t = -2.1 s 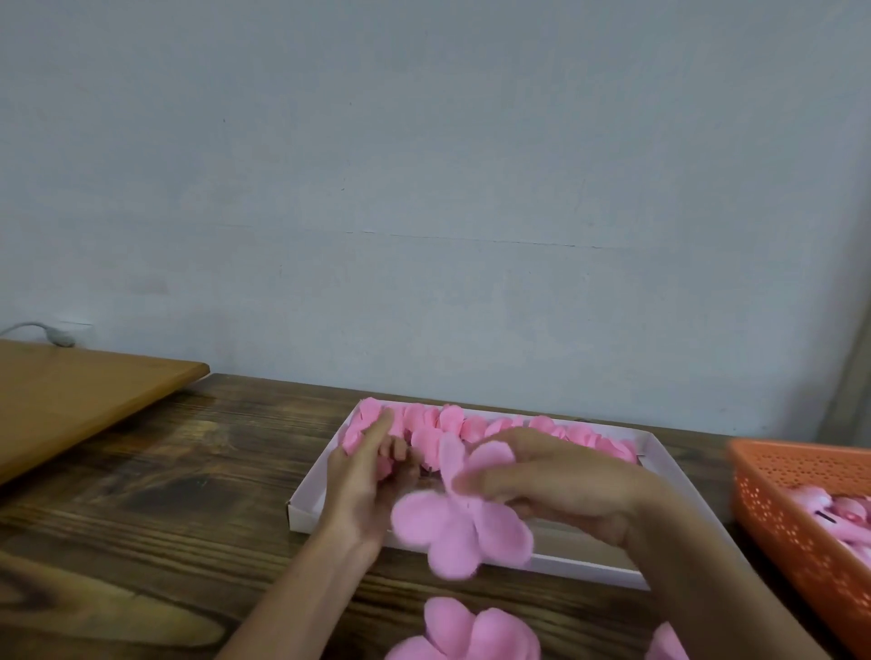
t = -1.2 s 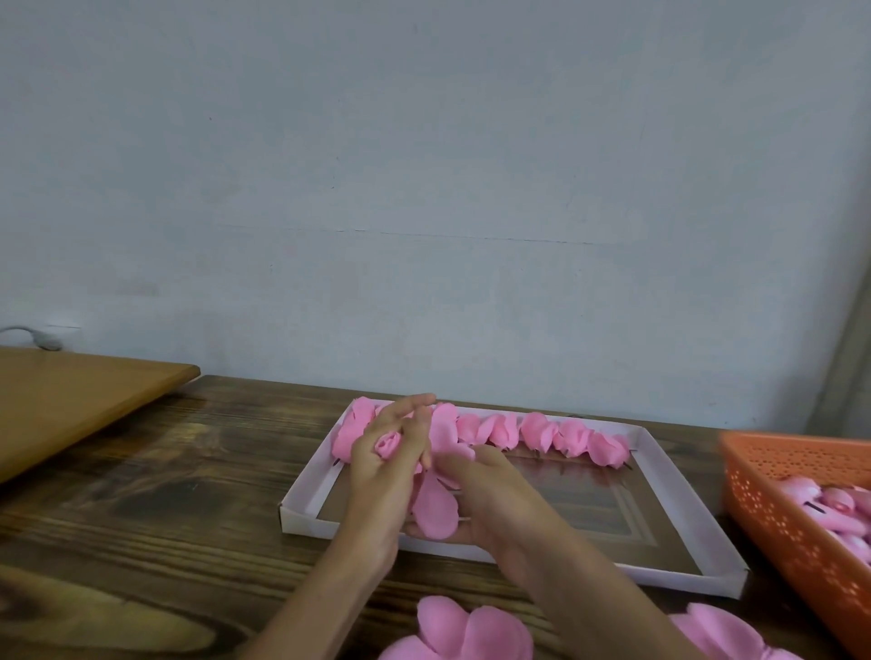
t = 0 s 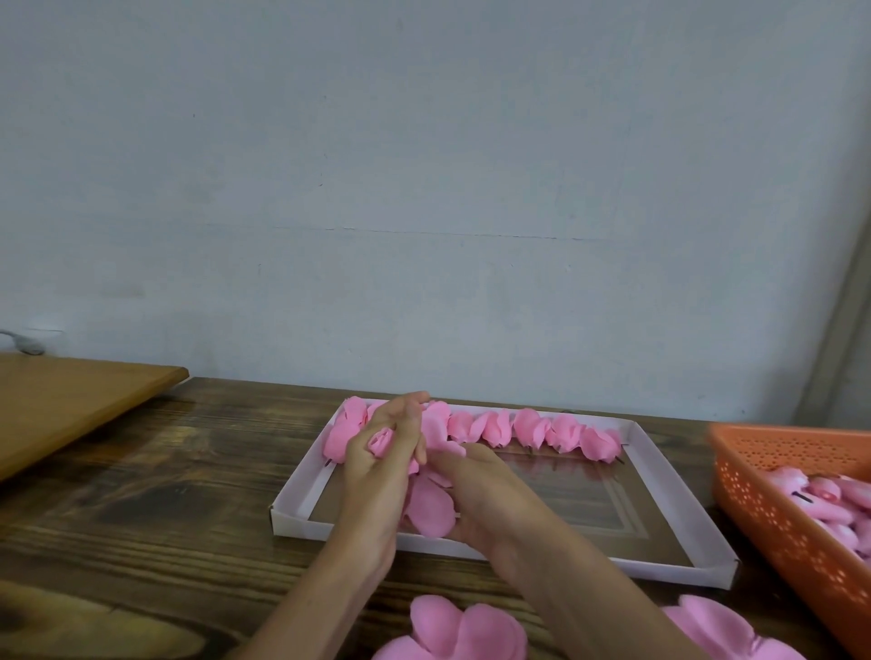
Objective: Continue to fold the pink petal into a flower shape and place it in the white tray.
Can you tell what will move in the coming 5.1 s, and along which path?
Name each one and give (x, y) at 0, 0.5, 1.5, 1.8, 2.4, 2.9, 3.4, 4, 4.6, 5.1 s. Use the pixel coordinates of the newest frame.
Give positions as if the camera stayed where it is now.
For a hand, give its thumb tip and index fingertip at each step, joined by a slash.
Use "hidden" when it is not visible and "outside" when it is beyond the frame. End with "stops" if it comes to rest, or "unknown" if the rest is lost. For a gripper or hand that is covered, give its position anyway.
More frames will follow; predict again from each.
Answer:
pink foam rose: (423, 474) (399, 459) (433, 430) (431, 438) (431, 435) (432, 438) (425, 437) (445, 428) (426, 455) (426, 453)
left hand: (416, 407)/(431, 395) (410, 403)/(411, 387) (409, 420)/(413, 419) (411, 411)/(409, 411) (421, 411)/(426, 399) (413, 401)/(429, 393) (429, 395)/(412, 379) (420, 429)/(405, 406) (361, 391)/(415, 418) (371, 419)/(398, 393)
right hand: (419, 463)/(393, 469) (409, 449)/(369, 451) (438, 413)/(427, 398) (436, 429)/(438, 420) (436, 437)/(453, 405) (432, 449)/(433, 419) (419, 435)/(432, 403) (446, 425)/(453, 394) (417, 467)/(417, 420) (425, 456)/(445, 413)

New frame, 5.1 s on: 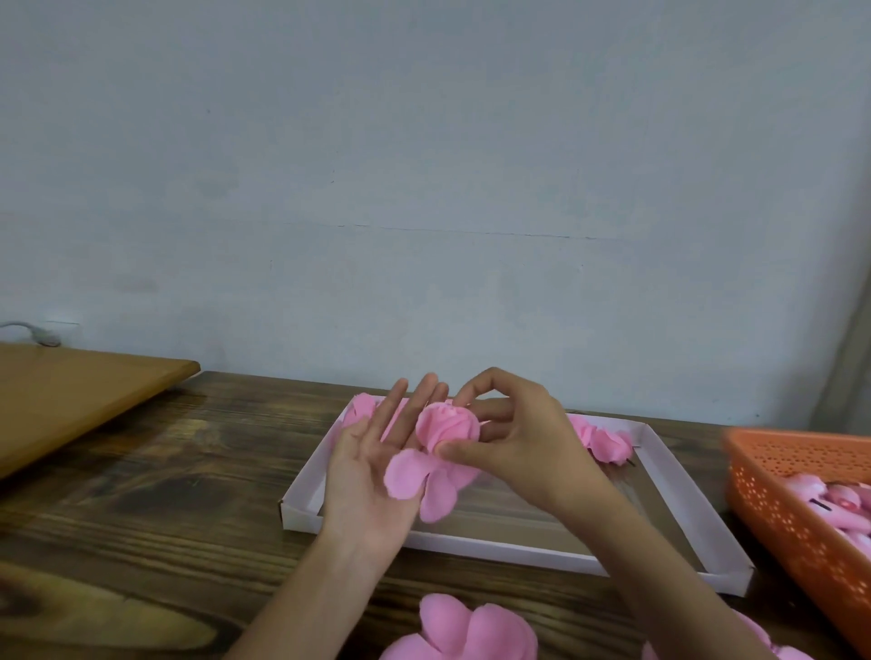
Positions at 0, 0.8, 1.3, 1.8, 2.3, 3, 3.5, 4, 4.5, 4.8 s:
pink foam rose: (437, 450) (475, 421) (456, 444) (460, 441) (472, 424) (464, 429) (425, 477) (380, 476) (367, 464) (365, 460)
left hand: (382, 416)/(409, 390) (427, 414)/(445, 412) (437, 417)/(436, 415) (437, 410)/(431, 412) (437, 403)/(431, 387) (439, 398)/(437, 414) (383, 404)/(440, 423) (344, 417)/(386, 423) (332, 409)/(381, 430) (334, 404)/(392, 428)
right hand: (436, 454)/(457, 411) (482, 406)/(509, 377) (455, 451)/(461, 413) (450, 445)/(466, 419) (474, 414)/(495, 403) (456, 435)/(480, 418) (410, 489)/(417, 464) (409, 500)/(441, 488) (390, 467)/(404, 468) (384, 452)/(384, 456)

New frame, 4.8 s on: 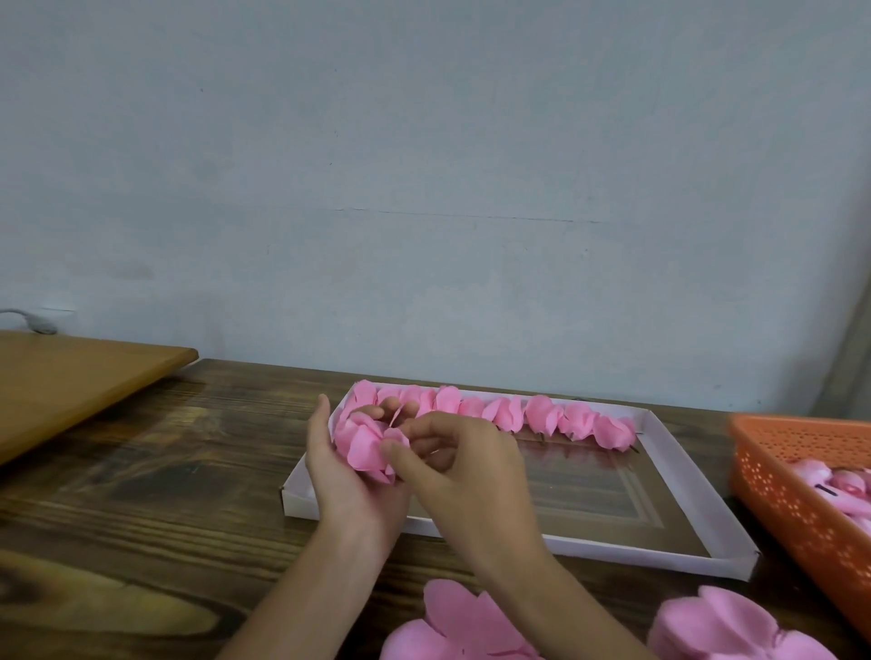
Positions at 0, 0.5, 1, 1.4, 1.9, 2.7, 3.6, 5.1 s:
left hand: (335, 390)/(395, 414) (327, 383)/(394, 396) (336, 379)/(399, 404) (339, 376)/(401, 395) (353, 378)/(411, 401) (356, 378)/(401, 395) (302, 411)/(374, 422) (311, 401)/(398, 414)
right hand: (387, 438)/(387, 442) (401, 430)/(397, 447) (398, 429)/(395, 420) (403, 438)/(414, 428) (406, 453)/(422, 438) (405, 437)/(425, 430) (395, 495)/(392, 465) (390, 487)/(396, 480)

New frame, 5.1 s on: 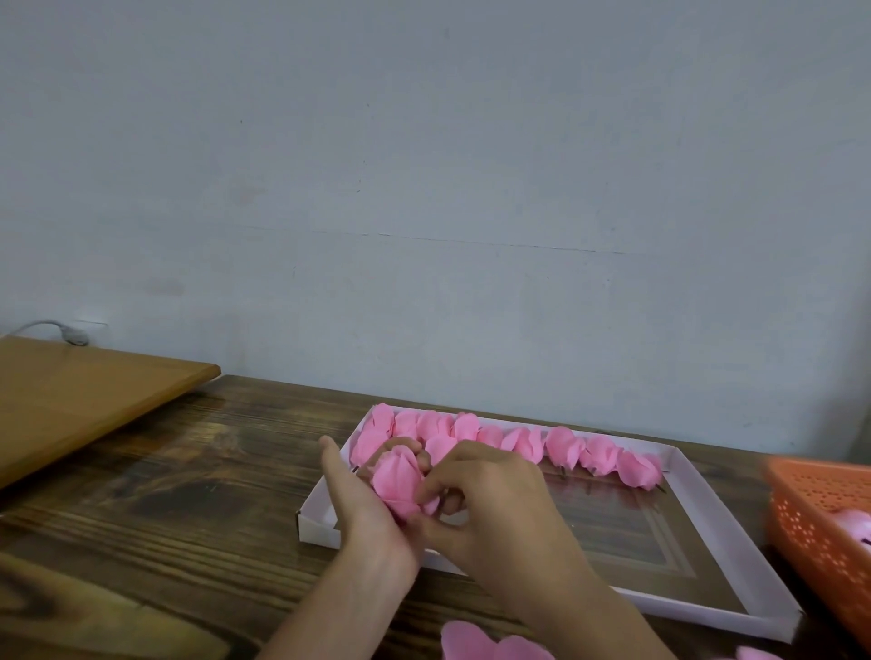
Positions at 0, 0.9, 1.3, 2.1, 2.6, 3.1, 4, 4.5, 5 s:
pink foam rose: (400, 482) (421, 471) (429, 453) (428, 454) (429, 453) (415, 444) (440, 462) stops
left hand: (333, 424)/(418, 442) (429, 412)/(446, 428) (451, 483)/(458, 409) (438, 486)/(451, 387) (438, 490)/(455, 390) (448, 459)/(440, 395) (493, 477)/(466, 430) (486, 484)/(461, 436) (485, 476)/(458, 428)
right hand: (410, 519)/(416, 512) (430, 475)/(444, 467) (453, 456)/(469, 446) (456, 439)/(465, 435) (462, 441)/(464, 437) (466, 463)/(454, 430) (476, 467)/(432, 445) (476, 473)/(437, 474) (477, 474)/(429, 464)

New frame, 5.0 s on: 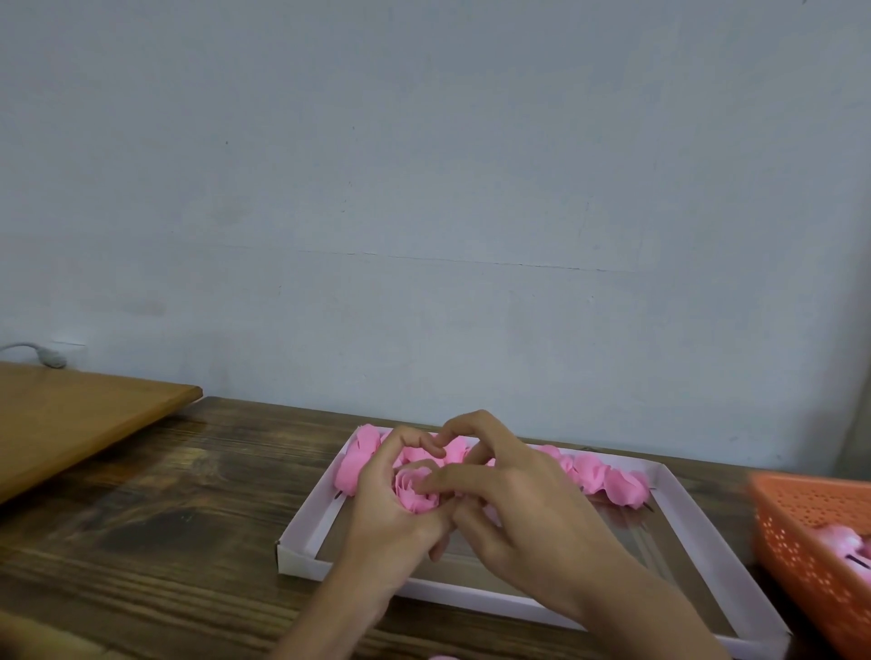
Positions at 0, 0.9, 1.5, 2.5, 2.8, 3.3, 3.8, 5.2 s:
pink foam rose: (416, 487) (394, 485) (398, 498) (402, 491) (396, 478) (397, 482) (392, 480) (385, 475)
left hand: (469, 502)/(442, 452) (435, 459)/(405, 431) (438, 464)/(421, 450) (450, 456)/(429, 447) (422, 437)/(411, 445) (430, 429)/(412, 442) (423, 433)/(410, 450) (432, 451)/(408, 449)
right hand: (459, 501)/(411, 491) (396, 499)/(404, 455) (396, 509)/(375, 508) (409, 461)/(384, 510) (382, 490)/(378, 502) (388, 491)/(380, 507) (396, 489)/(378, 501) (463, 471)/(444, 446)

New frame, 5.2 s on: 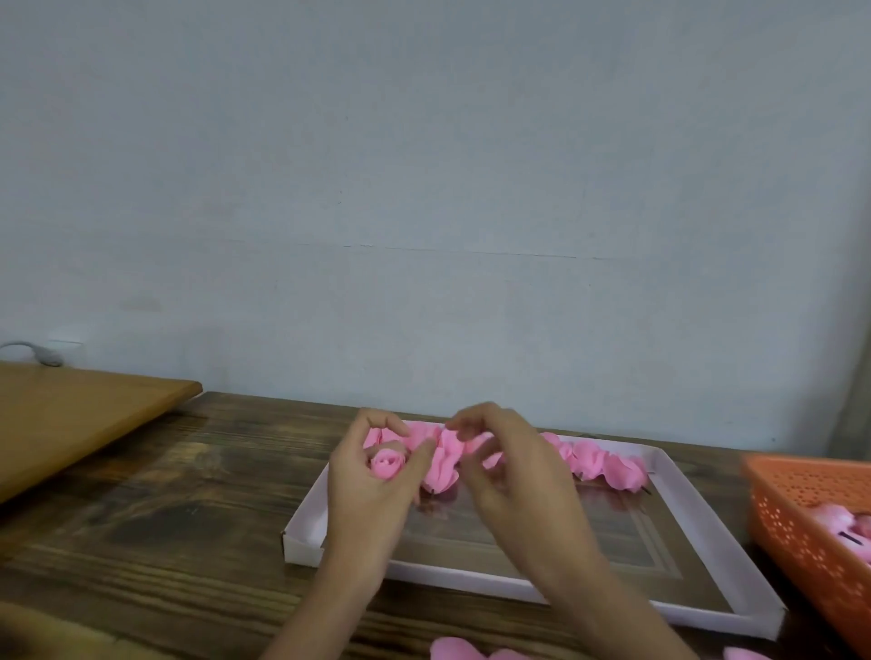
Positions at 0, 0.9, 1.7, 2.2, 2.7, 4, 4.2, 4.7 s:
pink foam rose: (388, 464) (385, 472) (470, 478) (473, 486) stops
pink five-lobed petal sheet: (470, 652) (470, 652) (470, 652) hidden hidden (421, 455) (425, 457) (422, 467)
left hand: (434, 440)/(411, 438) (417, 429)/(412, 434) (449, 657)/(411, 634) unknown
right hand: (465, 458)/(446, 434) (394, 514)/(402, 458) (475, 443)/(516, 460) unknown

